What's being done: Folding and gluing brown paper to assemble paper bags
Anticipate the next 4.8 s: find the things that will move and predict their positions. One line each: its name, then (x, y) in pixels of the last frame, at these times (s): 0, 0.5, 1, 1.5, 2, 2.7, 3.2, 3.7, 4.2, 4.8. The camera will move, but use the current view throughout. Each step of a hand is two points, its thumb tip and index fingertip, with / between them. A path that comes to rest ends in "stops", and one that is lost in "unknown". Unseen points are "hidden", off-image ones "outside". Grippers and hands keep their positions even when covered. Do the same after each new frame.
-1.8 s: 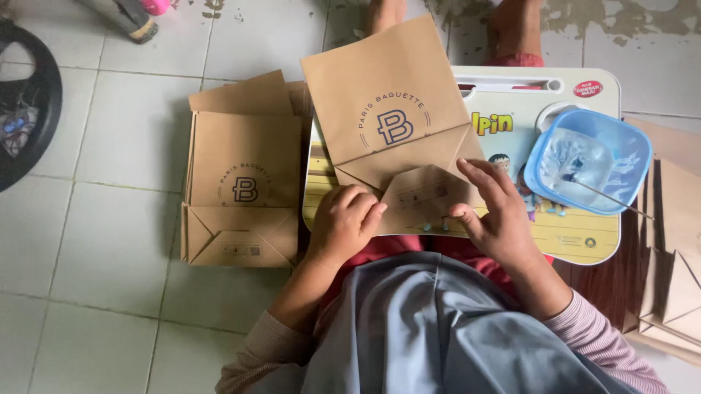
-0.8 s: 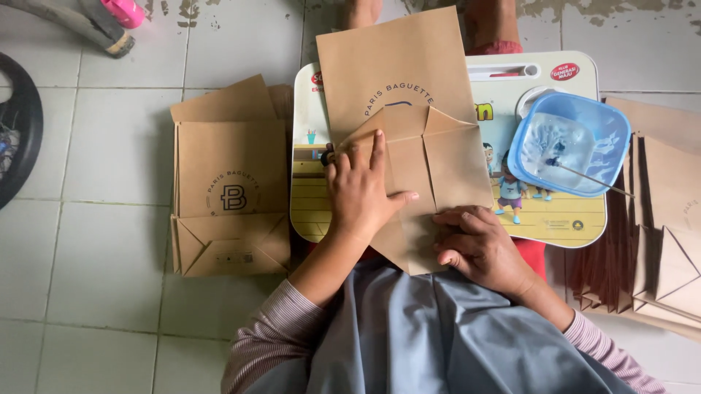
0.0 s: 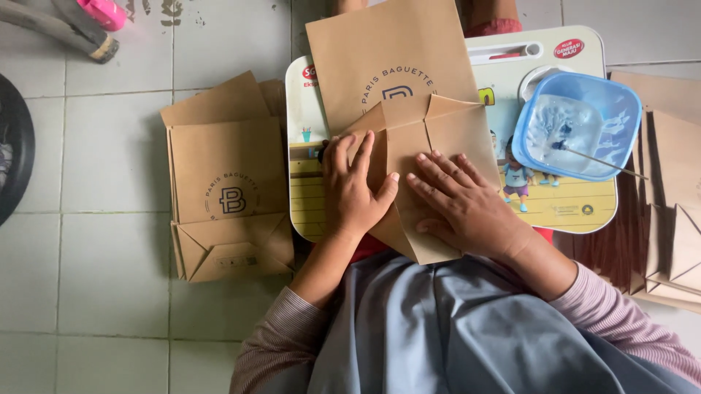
left hand: (394, 177)/(372, 134) (405, 183)/(382, 132) (405, 184)/(383, 136) (400, 181)/(381, 144) (402, 182)/(382, 144) (386, 177)/(379, 180) (369, 180)/(364, 190) (366, 180)/(359, 193) (364, 178)/(358, 191) (375, 177)/(370, 186)
right hand: (414, 227)/(408, 178) (408, 208)/(402, 166) (407, 207)/(398, 167) (414, 210)/(409, 170) (430, 194)/(419, 168) (409, 210)/(404, 162) (405, 210)/(400, 159) (403, 216)/(396, 164) (396, 214)/(383, 161) (428, 205)/(421, 185)

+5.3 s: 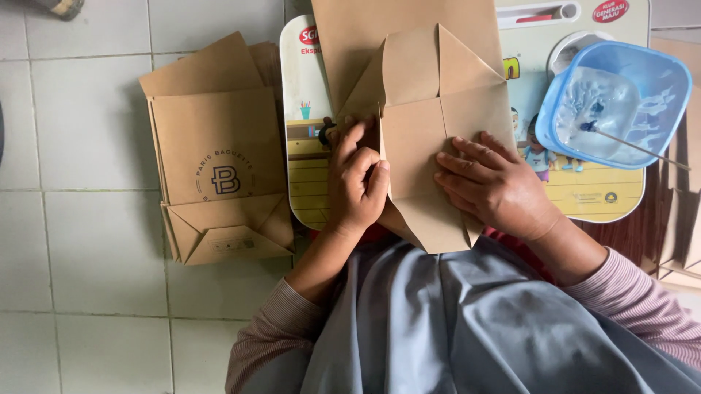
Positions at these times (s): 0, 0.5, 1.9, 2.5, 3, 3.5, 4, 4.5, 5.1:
brown paper bag: (417, 107) (413, 104) (414, 103) (412, 100) (414, 100) (412, 103) (423, 94) stops
thin glue applicator stick: (637, 148) (637, 148) (637, 148) (637, 148) (637, 148) (637, 148) (638, 148) (642, 104) (616, 93)
right hand: (445, 184)/(440, 178) (424, 146)/(425, 122) (418, 164)/(417, 131) (427, 192)/(427, 151) (434, 180)/(430, 162) (440, 177)/(434, 163) (646, 167)/(673, 136) (625, 82)/(634, 80) (611, 85)/(611, 86)

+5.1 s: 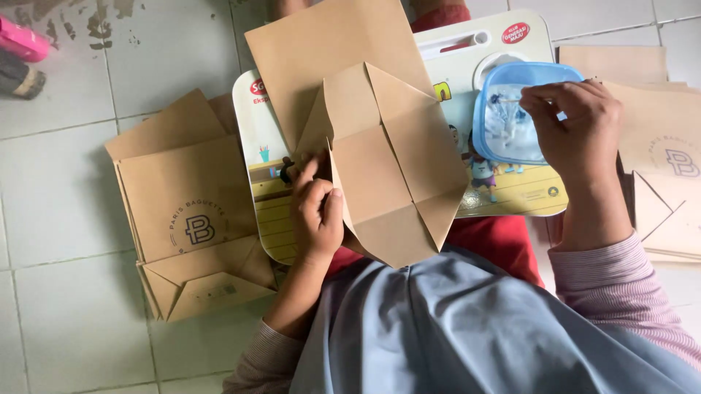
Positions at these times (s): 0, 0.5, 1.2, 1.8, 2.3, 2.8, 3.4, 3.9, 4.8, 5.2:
thin glue applicator stick: (531, 102) (416, 164) (368, 181) (376, 194) (385, 230) (562, 112) (540, 125) (394, 148) (403, 214) (390, 155)
left hand: (333, 191)/(334, 198) (337, 189)/(333, 197) (337, 190)/(332, 201) (337, 186)/(334, 195) (339, 186)/(336, 193) (349, 184)/(350, 178) (358, 185)/(353, 176) stops
right hand: (524, 96)/(524, 97) (420, 165)/(422, 160) (371, 181)/(369, 180) (379, 196)/(372, 197) (393, 235)/(391, 237) (553, 109)/(552, 107) (555, 114)/(559, 113) (389, 145)/(391, 144) (405, 223)/(404, 223) (388, 157)/(383, 154)

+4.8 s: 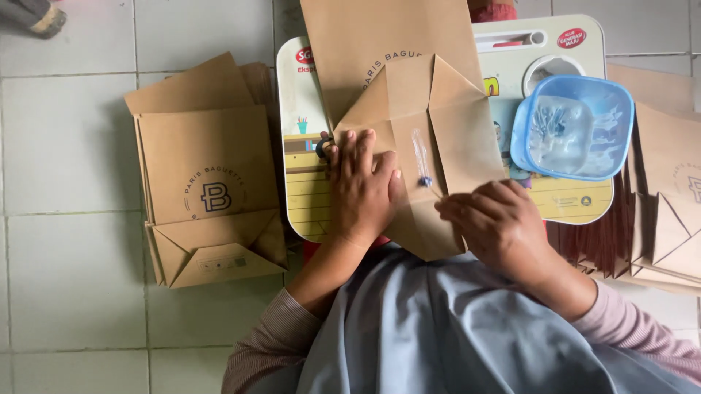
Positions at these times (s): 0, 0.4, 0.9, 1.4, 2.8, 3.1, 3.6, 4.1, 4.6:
thin glue applicator stick: (447, 202) (440, 141) (620, 142) (610, 132) (472, 172) (465, 121) (467, 147) (614, 111) (594, 128)
left hand: (395, 170)/(388, 160) (398, 173)/(392, 160) (396, 181)/(402, 132) (396, 180)/(421, 120) (390, 152)/(472, 84) (463, 95)/(417, 118) (403, 116)/(466, 89) (386, 129)/(458, 110) (406, 131)/(424, 118)
right hand: (447, 212)/(445, 212) (437, 144)/(432, 140) (636, 138)/(636, 136) (619, 127)/(619, 127) (471, 163)/(460, 166) (467, 114)/(460, 118) (461, 139)/(457, 137) (657, 106)/(652, 99) (602, 126)/(600, 122)

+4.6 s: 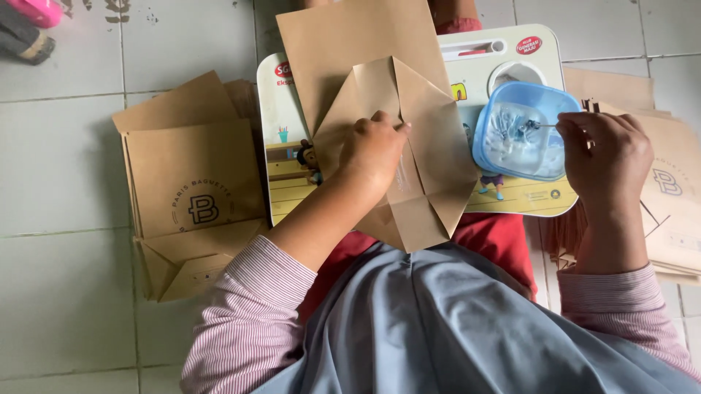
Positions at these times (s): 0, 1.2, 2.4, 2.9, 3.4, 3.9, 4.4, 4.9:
brown paper bag: (377, 120) (374, 120) (375, 120) (375, 120) (375, 120) (383, 118) (373, 132) (371, 134)
thin glue applicator stick: (559, 125) (359, 98) (372, 82) (371, 86) (382, 79) (519, 113) (566, 94) (560, 101)
left hand: (386, 137)/(404, 124) (370, 175)/(367, 148) (372, 175)/(369, 148) (371, 177)/(370, 150) (371, 176)/(367, 151) (374, 179)/(371, 146) (361, 194)/(366, 162) (384, 178)/(383, 142)
right hand: (565, 123)/(563, 119) (364, 107)/(358, 104) (378, 84)/(373, 85) (375, 94)/(369, 92) (385, 85)/(382, 81) (559, 112)/(554, 108) (603, 94)/(599, 90) (573, 96)/(567, 94)

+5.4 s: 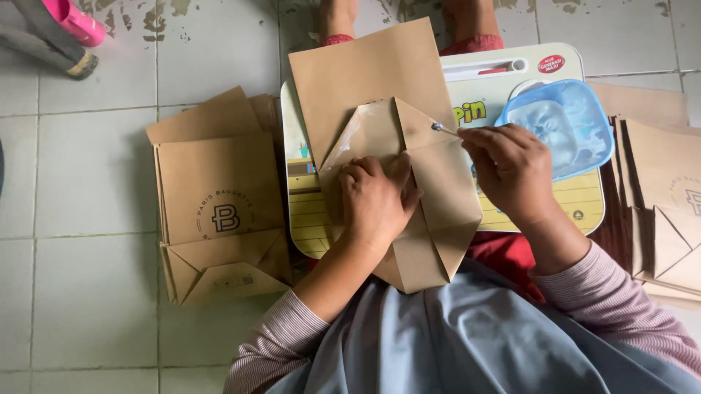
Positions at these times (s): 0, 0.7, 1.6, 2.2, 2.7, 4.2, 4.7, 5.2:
brown paper bag: (386, 153) (383, 152) (384, 152) (384, 152) (385, 153) (380, 132) (368, 129) (367, 130)
thin glue applicator stick: (462, 136) (414, 108) (448, 129) (462, 131) (416, 107) (566, 197) (511, 180) (501, 223)
left hand: (415, 194)/(403, 156) (415, 197)/(402, 169) (413, 192)/(404, 162) (421, 196)/(403, 155) (415, 200)/(408, 156) (455, 229)/(471, 195) (448, 220)/(457, 192) (447, 219)/(448, 189)
right hand: (467, 137)/(462, 137) (414, 106)/(410, 105) (445, 129)/(440, 127) (467, 128)/(459, 125) (410, 102)/(409, 101) (595, 197)/(592, 193) (508, 185)/(505, 179) (509, 222)/(504, 219)

